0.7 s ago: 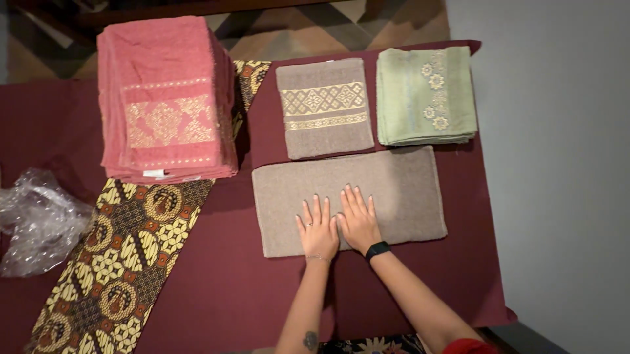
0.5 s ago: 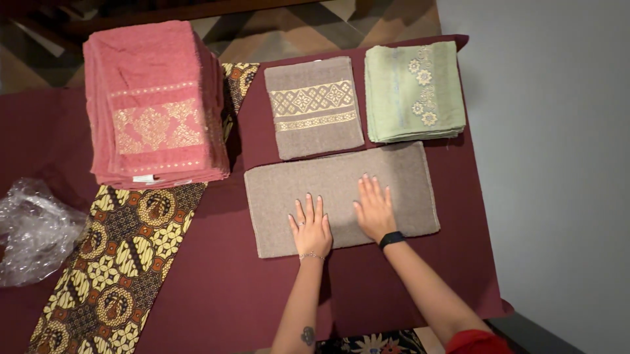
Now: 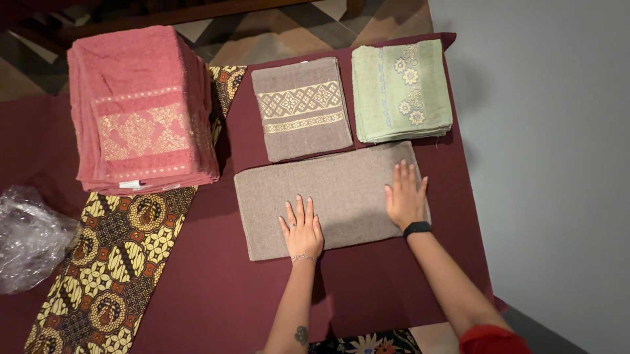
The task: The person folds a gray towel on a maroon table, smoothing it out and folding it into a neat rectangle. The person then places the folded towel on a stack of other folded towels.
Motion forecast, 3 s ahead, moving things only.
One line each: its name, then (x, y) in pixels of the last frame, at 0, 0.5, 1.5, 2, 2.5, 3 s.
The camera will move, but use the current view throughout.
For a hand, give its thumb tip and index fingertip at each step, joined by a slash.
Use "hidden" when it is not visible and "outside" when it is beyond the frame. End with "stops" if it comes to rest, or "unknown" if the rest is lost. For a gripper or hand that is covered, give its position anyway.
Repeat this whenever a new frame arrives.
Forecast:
left hand: (315, 219)/(308, 199) (287, 211)/(280, 190) (287, 225)/(274, 206) (281, 211)/(266, 192) (280, 210)/(262, 193) (283, 205)/(266, 188)
right hand: (385, 189)/(395, 166) (318, 209)/(318, 185) (372, 202)/(377, 178) (276, 212)/(267, 191) (319, 195)/(302, 177) (373, 178)/(356, 159)

